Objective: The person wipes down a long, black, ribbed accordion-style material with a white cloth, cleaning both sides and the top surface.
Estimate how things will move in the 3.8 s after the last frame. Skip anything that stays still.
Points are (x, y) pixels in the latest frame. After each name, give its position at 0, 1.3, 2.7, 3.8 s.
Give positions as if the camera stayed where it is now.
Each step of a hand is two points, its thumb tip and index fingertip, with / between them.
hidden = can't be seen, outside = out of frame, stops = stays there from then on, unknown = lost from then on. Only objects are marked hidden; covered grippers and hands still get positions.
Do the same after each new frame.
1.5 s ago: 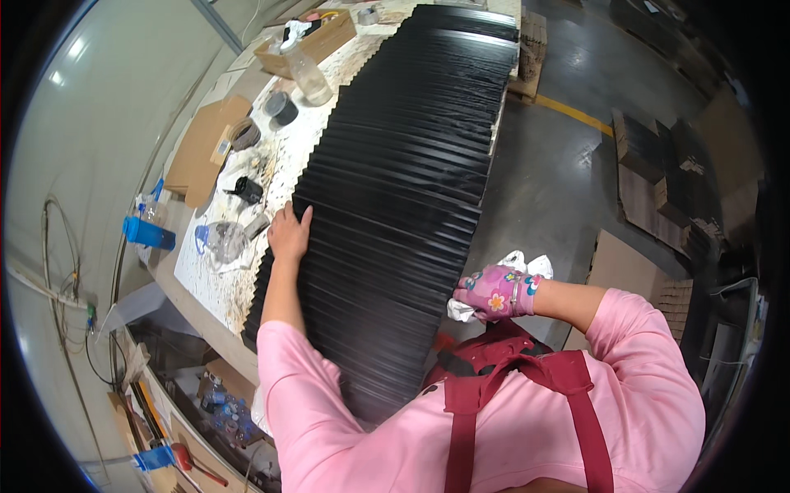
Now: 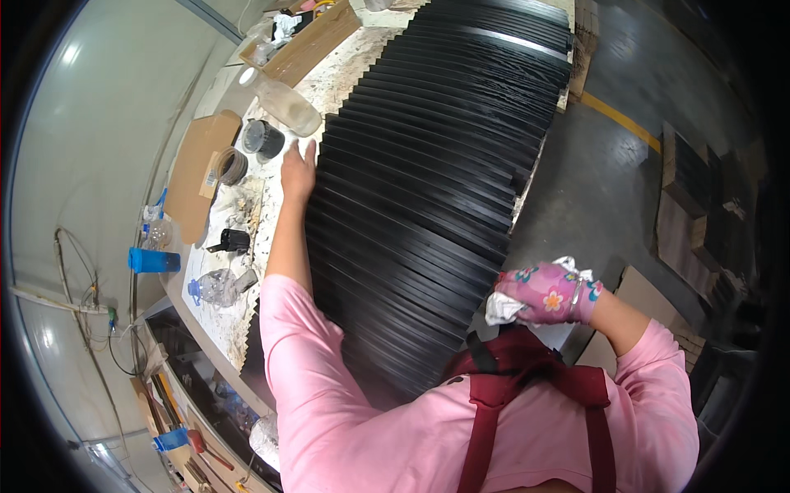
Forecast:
white cloth: (512, 302) (461, 210) (219, 338) (251, 415)
left hand: (316, 142)/(298, 140) (475, 245)/(469, 221) (219, 339)/(206, 335) (391, 442)/(351, 458)
right hand: (517, 313)/(503, 291) (483, 209)/(465, 204) (405, 412)/(368, 397) (277, 424)/(271, 419)

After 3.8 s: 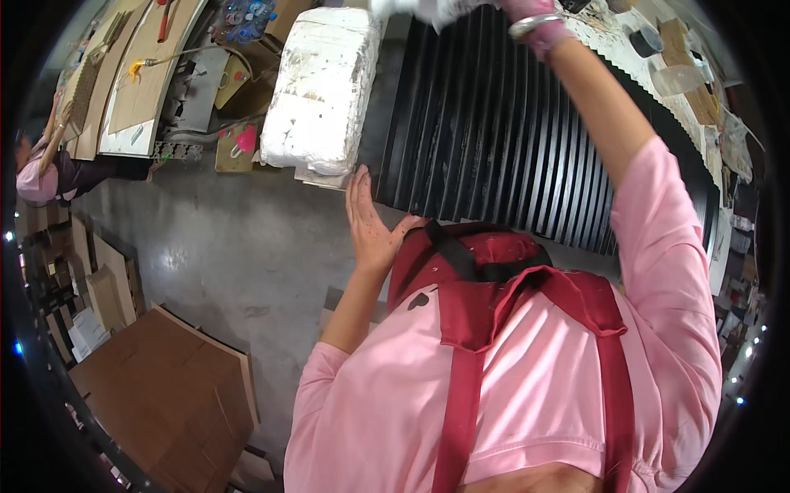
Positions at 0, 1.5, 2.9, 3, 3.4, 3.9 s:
white cloth: (438, 10) (624, 295) (650, 253) (650, 262) (650, 225) (649, 345)
left hand: (420, 216)/(363, 173) (544, 243)/(570, 213) (649, 245)/(650, 236) (651, 234)/(655, 222) (626, 187)/(641, 167) (623, 178)/(639, 162)
right hand: (440, 52)/(430, 41) (643, 287)/(637, 274) (653, 274)/(650, 250) (663, 274)/(667, 253) (662, 254)/(664, 237) (656, 347)/(665, 333)

